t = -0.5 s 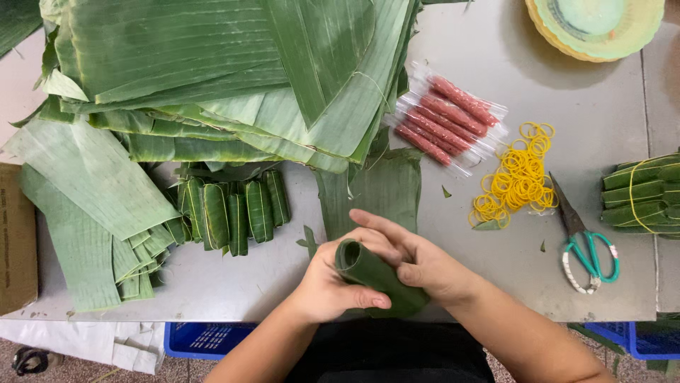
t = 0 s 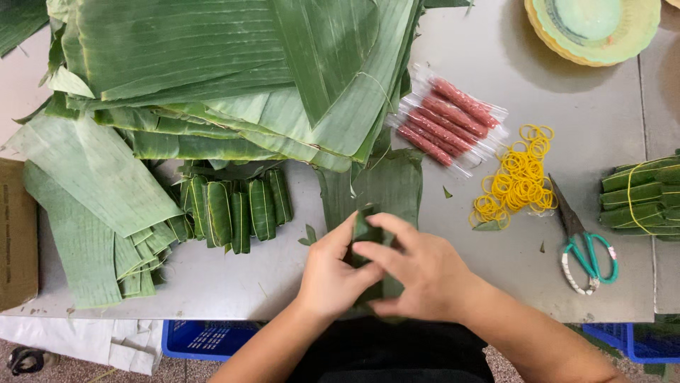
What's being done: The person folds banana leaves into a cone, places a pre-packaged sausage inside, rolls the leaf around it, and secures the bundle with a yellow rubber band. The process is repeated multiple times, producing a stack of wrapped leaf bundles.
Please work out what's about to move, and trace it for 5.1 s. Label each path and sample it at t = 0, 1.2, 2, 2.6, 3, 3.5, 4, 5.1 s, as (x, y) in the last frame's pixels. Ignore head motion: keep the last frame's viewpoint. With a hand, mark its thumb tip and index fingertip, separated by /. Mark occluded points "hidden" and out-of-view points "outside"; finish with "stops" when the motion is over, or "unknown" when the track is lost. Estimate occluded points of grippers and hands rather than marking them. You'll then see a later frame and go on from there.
rolled banana leaf bundle: (368, 253) (377, 287) (394, 282) (417, 294) (404, 294) (360, 252) (346, 237) (355, 245)
yellow rubber band: hidden hidden hidden hidden hidden (387, 247) (342, 250) (376, 256)
left hand: (388, 263)/(372, 211) (363, 282)/(411, 258) (386, 323)/(383, 236) (409, 324)/(408, 246) (404, 334)/(393, 241) (356, 307)/(377, 215) (358, 280)/(328, 194) (380, 281)/(331, 203)
right hand: (377, 304)/(361, 247) (376, 292)/(374, 274) (406, 262)/(392, 240) (418, 256)/(410, 254) (482, 187)/(487, 180) (401, 251)/(404, 246) (373, 303)/(378, 298) (375, 289)/(355, 242)

